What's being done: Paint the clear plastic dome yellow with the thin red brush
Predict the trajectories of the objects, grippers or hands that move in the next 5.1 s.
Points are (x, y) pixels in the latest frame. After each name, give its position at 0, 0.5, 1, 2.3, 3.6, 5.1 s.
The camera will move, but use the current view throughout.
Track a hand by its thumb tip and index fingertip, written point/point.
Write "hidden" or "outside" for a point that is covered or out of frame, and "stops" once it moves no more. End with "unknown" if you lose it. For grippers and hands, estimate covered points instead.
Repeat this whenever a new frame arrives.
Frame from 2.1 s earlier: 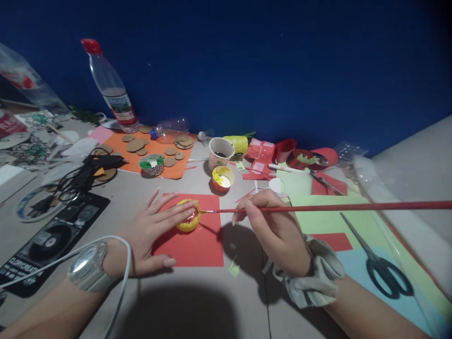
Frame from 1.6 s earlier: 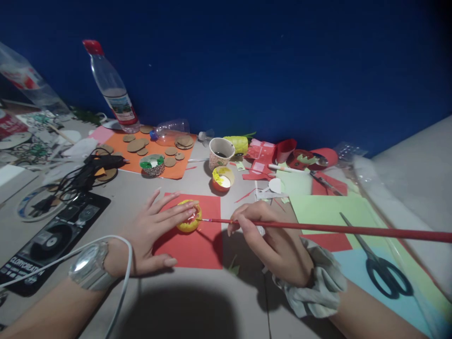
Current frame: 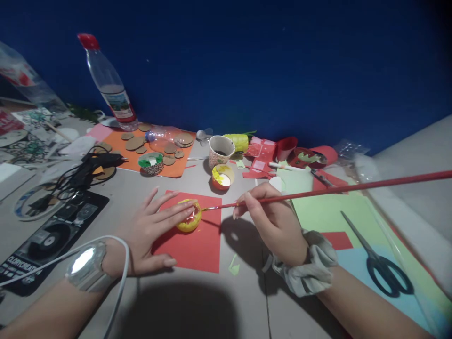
thin red paintbrush: (300, 195) (303, 223) (301, 203) (299, 244) (296, 266) (302, 234)
left hand: (178, 263)/(193, 208) (179, 261)/(193, 209) (178, 262)/(193, 208) (178, 267)/(194, 209) (176, 276)/(195, 211) (177, 277)/(196, 215)
right hand: (245, 195)/(244, 209) (238, 220)/(237, 233) (242, 202)/(240, 213) (236, 223)/(235, 235) (230, 240)/(232, 256) (238, 223)/(238, 236)

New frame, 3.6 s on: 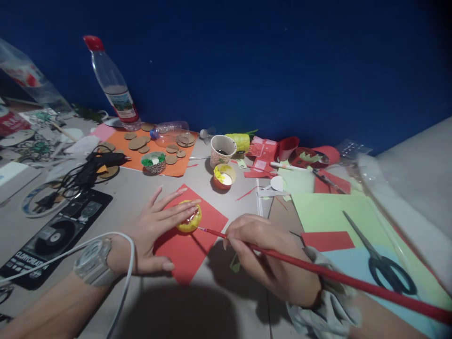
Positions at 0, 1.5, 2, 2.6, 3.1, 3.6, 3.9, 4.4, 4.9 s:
thin red paintbrush: (297, 262) (303, 232) (303, 234) (303, 232) (285, 182) stops
left hand: (178, 272)/(197, 209) (180, 273)/(198, 213) (178, 275)/(198, 213) (176, 276)/(196, 211) (179, 269)/(194, 212) (178, 273)/(196, 214) (178, 268)/(197, 216) (179, 264)/(196, 213) (179, 262)/(195, 211)
right hand: (232, 237)/(234, 252) (239, 220)/(240, 233) (239, 223)/(242, 236) (242, 226)/(244, 240) (246, 183)/(248, 197) (247, 182)/(251, 198) (250, 183)/(253, 199) (244, 188)/(253, 206) (248, 184)/(253, 200)

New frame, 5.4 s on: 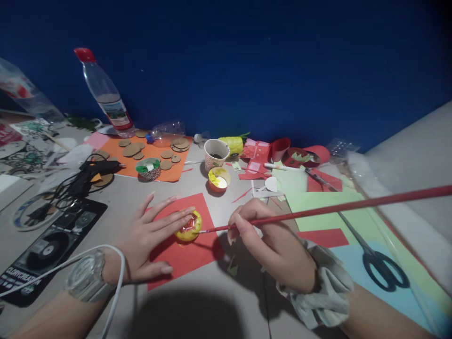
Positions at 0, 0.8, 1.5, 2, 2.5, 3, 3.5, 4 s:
thin red paintbrush: (297, 215) (301, 228) (299, 215) (300, 228) (297, 219) (293, 210) (291, 242) (292, 222)

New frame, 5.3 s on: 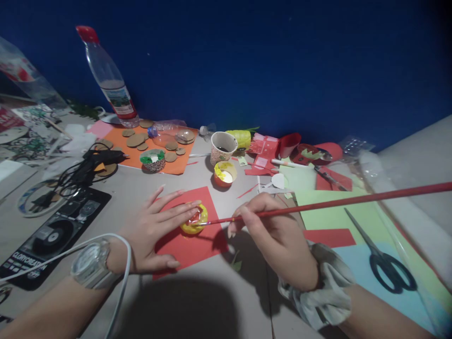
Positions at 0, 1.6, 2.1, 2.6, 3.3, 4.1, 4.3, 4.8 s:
thin red paintbrush: (300, 208) (304, 197) (300, 254) (299, 234) (298, 214) (298, 215) (303, 209) (304, 203)
right hand: (242, 209)/(241, 224) (252, 197)/(251, 211) (240, 238)/(244, 255) unknown

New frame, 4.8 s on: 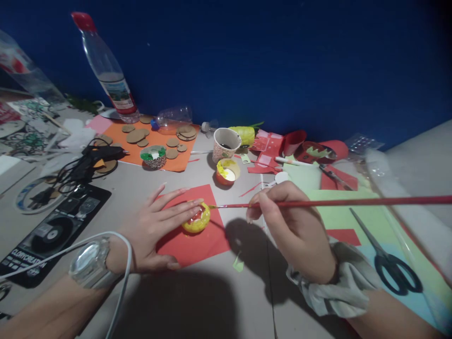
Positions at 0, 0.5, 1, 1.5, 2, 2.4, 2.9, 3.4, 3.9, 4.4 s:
thin red paintbrush: (314, 203) (312, 227) (311, 244) (311, 244) (309, 244) (306, 252) (309, 248) (313, 232) (317, 222) (314, 228)
left hand: (181, 268)/(199, 208) (182, 270)/(200, 208) (183, 270)/(200, 207) (184, 275)/(201, 209) (183, 275)/(200, 210) (184, 274)/(201, 208) (184, 275)/(201, 208) (167, 285)/(194, 211) (167, 272)/(191, 217) (171, 266)/(191, 217)
right hand: (259, 201)/(259, 214) (253, 220)/(255, 229) (250, 227)/(255, 243) (252, 226)/(254, 241) (253, 224)/(255, 236) (248, 228)/(252, 242) (249, 230)/(251, 244) (258, 218)/(257, 225) (252, 211)/(249, 222) (249, 213)/(246, 223)

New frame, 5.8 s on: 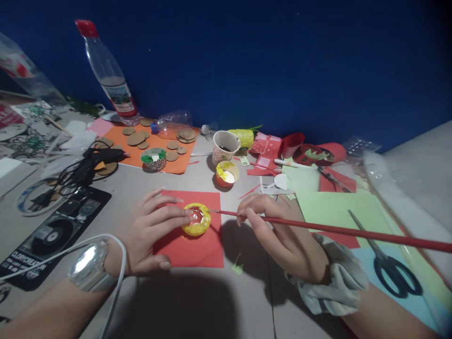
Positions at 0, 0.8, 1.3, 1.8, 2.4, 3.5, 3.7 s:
thin red paintbrush: (311, 225) (310, 229) (308, 232) (311, 234) (313, 240) (310, 231) (313, 240)
left hand: (172, 267)/(191, 220) (172, 264)/(191, 220) (173, 264)/(192, 220) (175, 259)/(191, 220) (179, 248)/(192, 220) stops
right hand: (247, 212)/(244, 222) (246, 215)/(243, 223) (244, 215)/(241, 223) (249, 217)/(245, 227) (255, 223)/(257, 238) (258, 218)/(257, 230) (255, 228)/(256, 241)

